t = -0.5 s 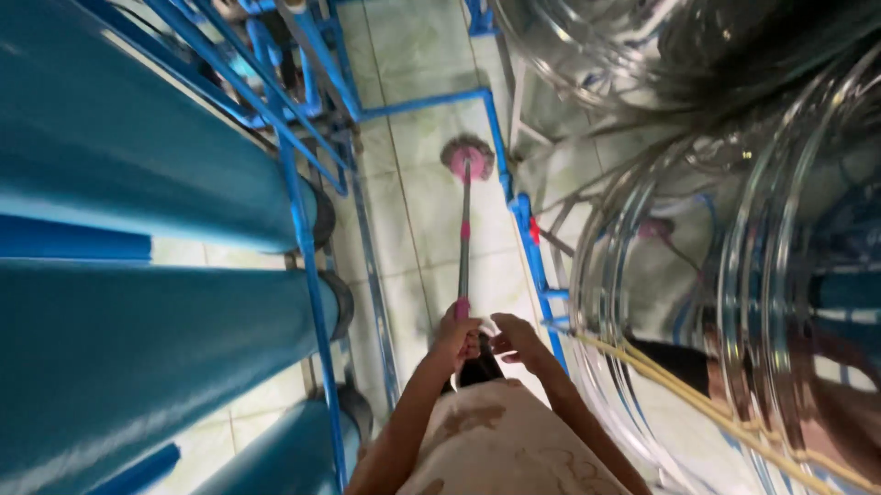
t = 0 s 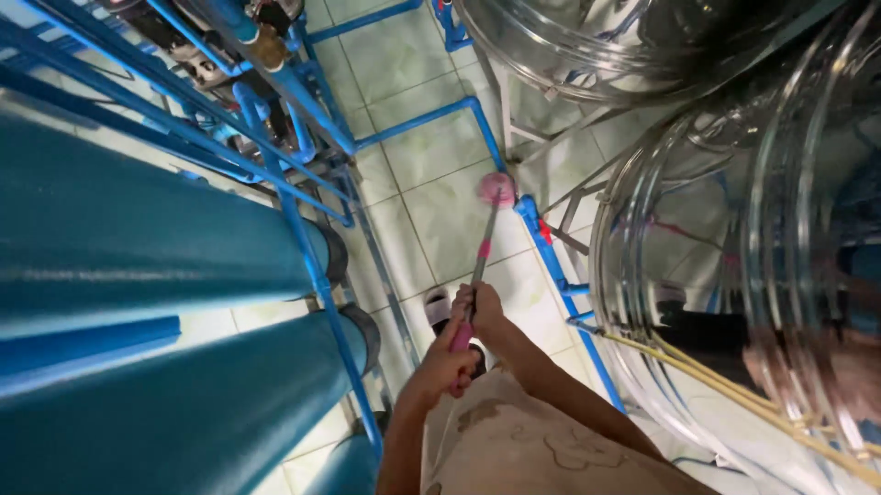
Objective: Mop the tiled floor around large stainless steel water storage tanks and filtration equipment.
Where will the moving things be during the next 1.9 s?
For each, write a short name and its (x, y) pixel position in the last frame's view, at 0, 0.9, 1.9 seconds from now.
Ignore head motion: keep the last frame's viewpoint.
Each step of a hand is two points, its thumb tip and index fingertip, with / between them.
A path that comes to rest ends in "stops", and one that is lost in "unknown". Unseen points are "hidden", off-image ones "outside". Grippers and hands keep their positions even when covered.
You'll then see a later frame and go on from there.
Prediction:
pink and grey spin mop: (485, 247) (537, 222) (523, 215)
left hand: (476, 357)/(465, 313) (514, 300)/(510, 254) (496, 254)/(501, 258)
right hand: (469, 283)/(469, 290) (512, 254)/(505, 262) (497, 255)/(490, 265)

